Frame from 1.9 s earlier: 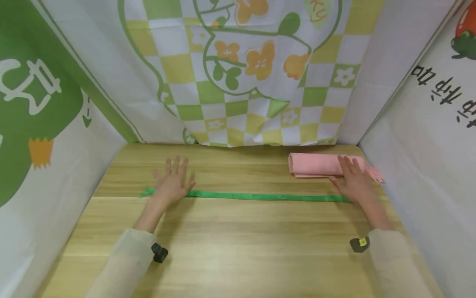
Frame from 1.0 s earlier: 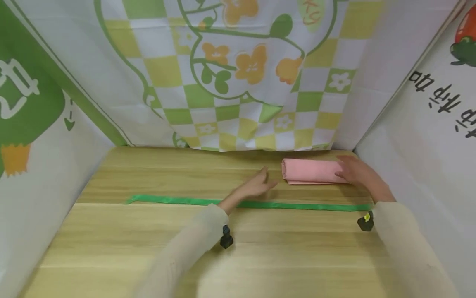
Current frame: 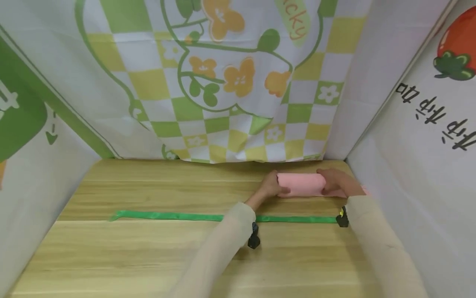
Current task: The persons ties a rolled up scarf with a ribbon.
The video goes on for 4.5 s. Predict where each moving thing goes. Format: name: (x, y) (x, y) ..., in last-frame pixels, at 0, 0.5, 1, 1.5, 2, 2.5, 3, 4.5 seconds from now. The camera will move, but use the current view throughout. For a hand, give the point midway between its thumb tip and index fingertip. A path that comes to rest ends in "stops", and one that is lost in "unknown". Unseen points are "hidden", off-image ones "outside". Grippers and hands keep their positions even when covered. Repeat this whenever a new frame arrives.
rolled pink scarf: (309, 185) (310, 179) (307, 170) (293, 161) (269, 172) (256, 173) (246, 173) (239, 204)
left hand: (277, 181) (278, 178) (271, 162) (256, 148) (248, 157) (249, 142) (239, 132) (235, 163)
right hand: (311, 183) (314, 181) (314, 176) (296, 173) (266, 183) (244, 194) (234, 221) (220, 248)

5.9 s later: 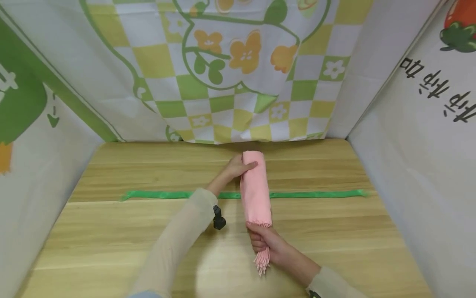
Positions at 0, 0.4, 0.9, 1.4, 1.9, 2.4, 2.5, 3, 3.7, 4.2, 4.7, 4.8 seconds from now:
green ribbon: (238, 195) (238, 195) (238, 195) (236, 197) (236, 195) (237, 187) (237, 187) (238, 182) (237, 180) (238, 179) (242, 176) (244, 176)
left hand: (248, 159) (236, 162) (222, 193) (222, 195) (223, 189) (225, 189) (226, 192) (231, 187) (239, 182) (236, 178) (239, 177) (240, 176)
right hand: (242, 226) (251, 235) (274, 202) (270, 195) (271, 186) (273, 186) (273, 189) (266, 185) (265, 178) (264, 176) stops

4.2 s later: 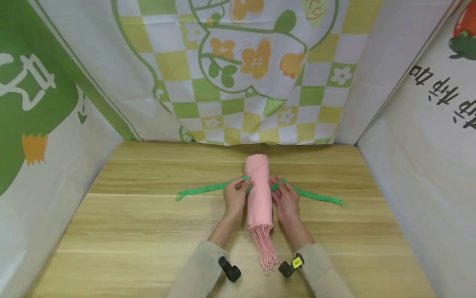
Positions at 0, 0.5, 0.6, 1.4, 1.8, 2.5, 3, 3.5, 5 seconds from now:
green ribbon: (246, 179) (250, 176) (252, 175) (255, 174) (256, 174) (264, 173) stops
left hand: (243, 178) (247, 176) (248, 176) (252, 175) (252, 175) (256, 176) (259, 177) (258, 178) (255, 175)
right hand: (271, 177) (269, 176) (268, 176) (265, 174) (261, 175) (258, 174) (255, 172) (261, 174) (258, 178)

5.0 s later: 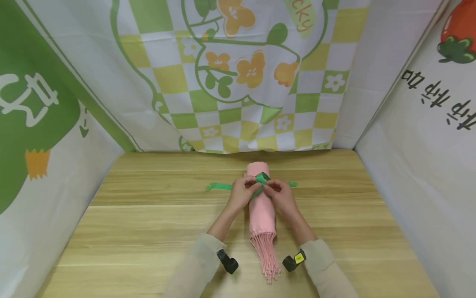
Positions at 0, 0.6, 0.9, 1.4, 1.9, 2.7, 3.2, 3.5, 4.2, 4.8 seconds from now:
green ribbon: (261, 180) (261, 181) (261, 181) (260, 182) (260, 182) (262, 184) (264, 193) stops
left hand: (254, 182) (251, 180) (252, 180) (252, 181) (253, 181) (246, 181) (216, 172) (200, 179) (193, 186) (216, 201)
right hand: (257, 184) (259, 180) (258, 182) (256, 181) (255, 182) (262, 180) (293, 173) (305, 181) (316, 184) (293, 200)

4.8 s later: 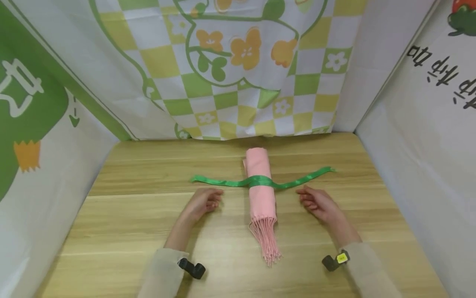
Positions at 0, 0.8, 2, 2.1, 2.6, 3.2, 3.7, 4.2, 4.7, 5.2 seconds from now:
green ribbon: (260, 180) (261, 180) (259, 180) (259, 179) (261, 181) (261, 183) (260, 178) (261, 169) stops
left hand: (214, 190) (236, 176) (236, 169) (235, 170) (240, 167) (248, 166) (253, 167) (256, 170) (253, 168) (252, 169)
right hand: (292, 187) (272, 178) (272, 168) (273, 169) (273, 167) (265, 161) (257, 157) (252, 161) (255, 166) (256, 163)

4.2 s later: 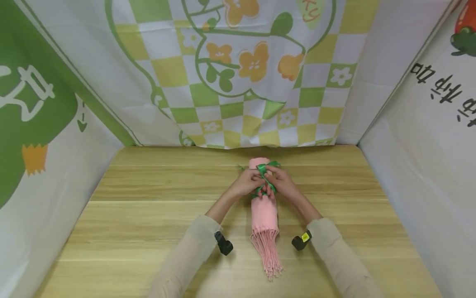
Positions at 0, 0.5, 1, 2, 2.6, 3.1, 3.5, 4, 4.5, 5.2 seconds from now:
right hand: (255, 170) (258, 175) (260, 172) (262, 189) (262, 183) (259, 177) (261, 174) (269, 169) (279, 168) (272, 169)

